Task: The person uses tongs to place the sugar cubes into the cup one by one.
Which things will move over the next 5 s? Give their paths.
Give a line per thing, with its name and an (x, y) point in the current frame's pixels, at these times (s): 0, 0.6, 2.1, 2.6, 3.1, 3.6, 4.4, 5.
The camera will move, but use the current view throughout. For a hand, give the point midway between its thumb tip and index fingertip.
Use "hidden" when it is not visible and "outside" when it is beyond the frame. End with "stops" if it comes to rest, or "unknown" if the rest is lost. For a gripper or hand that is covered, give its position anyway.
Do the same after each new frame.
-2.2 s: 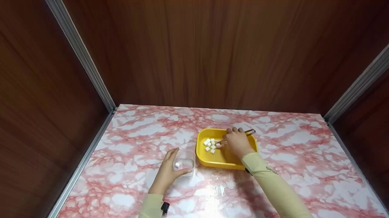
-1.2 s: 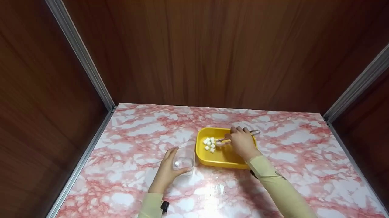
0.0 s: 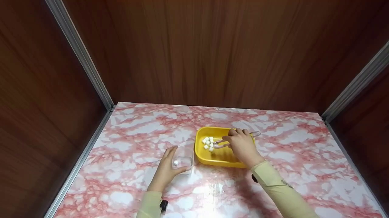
metal tongs with pink tips: (237, 139) (236, 139) (228, 142) (220, 144) (211, 148) (208, 149) (205, 150) (204, 150)
white sugar cube: (216, 145) (216, 146) (207, 150) (198, 152) (190, 157) (187, 158) (185, 159) (184, 160)
right hand: (229, 141) (228, 141) (220, 144) (211, 146) (201, 151) (199, 154) stops

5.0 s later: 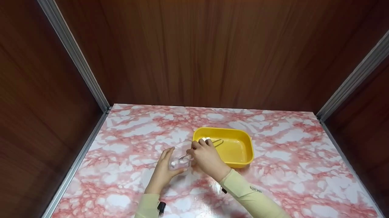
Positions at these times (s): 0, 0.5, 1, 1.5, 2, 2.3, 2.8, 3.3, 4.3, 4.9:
metal tongs with pink tips: (201, 151) (201, 150) (208, 148) (214, 144) (220, 143) (223, 142) (224, 140) (226, 137) (228, 133) (227, 133)
white sugar cube: (181, 161) (172, 167) stops
right hand: (194, 153) (194, 154) (199, 150) (207, 146) (213, 144) (216, 142) (217, 141) (219, 138) (223, 133) (222, 134)

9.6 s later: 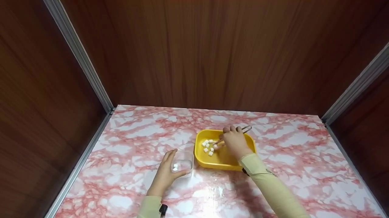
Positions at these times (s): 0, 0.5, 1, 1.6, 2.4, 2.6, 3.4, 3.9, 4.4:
metal tongs with pink tips: (232, 137) (233, 137) (234, 138) (236, 138) (234, 139) (232, 139) (218, 143) (209, 145) (203, 149)
white sugar cube: (216, 147) (216, 147) (216, 147) (217, 147) (215, 148) (213, 149) (199, 153) (190, 157) (186, 161)
right hand: (226, 139) (228, 138) (229, 138) (228, 141) (226, 142) (224, 142) (211, 145) (201, 149) (196, 153)

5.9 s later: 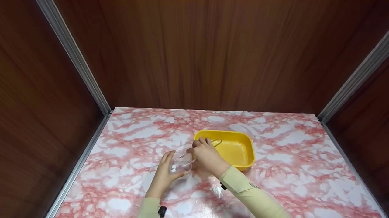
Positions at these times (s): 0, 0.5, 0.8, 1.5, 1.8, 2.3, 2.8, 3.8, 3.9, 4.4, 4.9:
metal tongs with pink tips: (201, 151) (206, 148) (207, 149) (211, 150) (216, 149) (224, 145) (229, 143) (230, 138) (230, 138) (231, 136) (230, 135)
right hand: (193, 156) (197, 152) (198, 153) (202, 153) (207, 150) (215, 148) (220, 145) (222, 141) stops

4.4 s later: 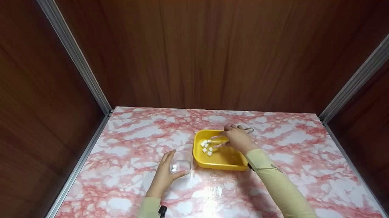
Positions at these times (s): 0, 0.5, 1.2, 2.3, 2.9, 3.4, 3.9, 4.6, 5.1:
white sugar cube: (210, 141) (210, 141) (210, 141) (210, 141) (211, 143) (211, 145) (213, 147) (217, 147) (217, 147)

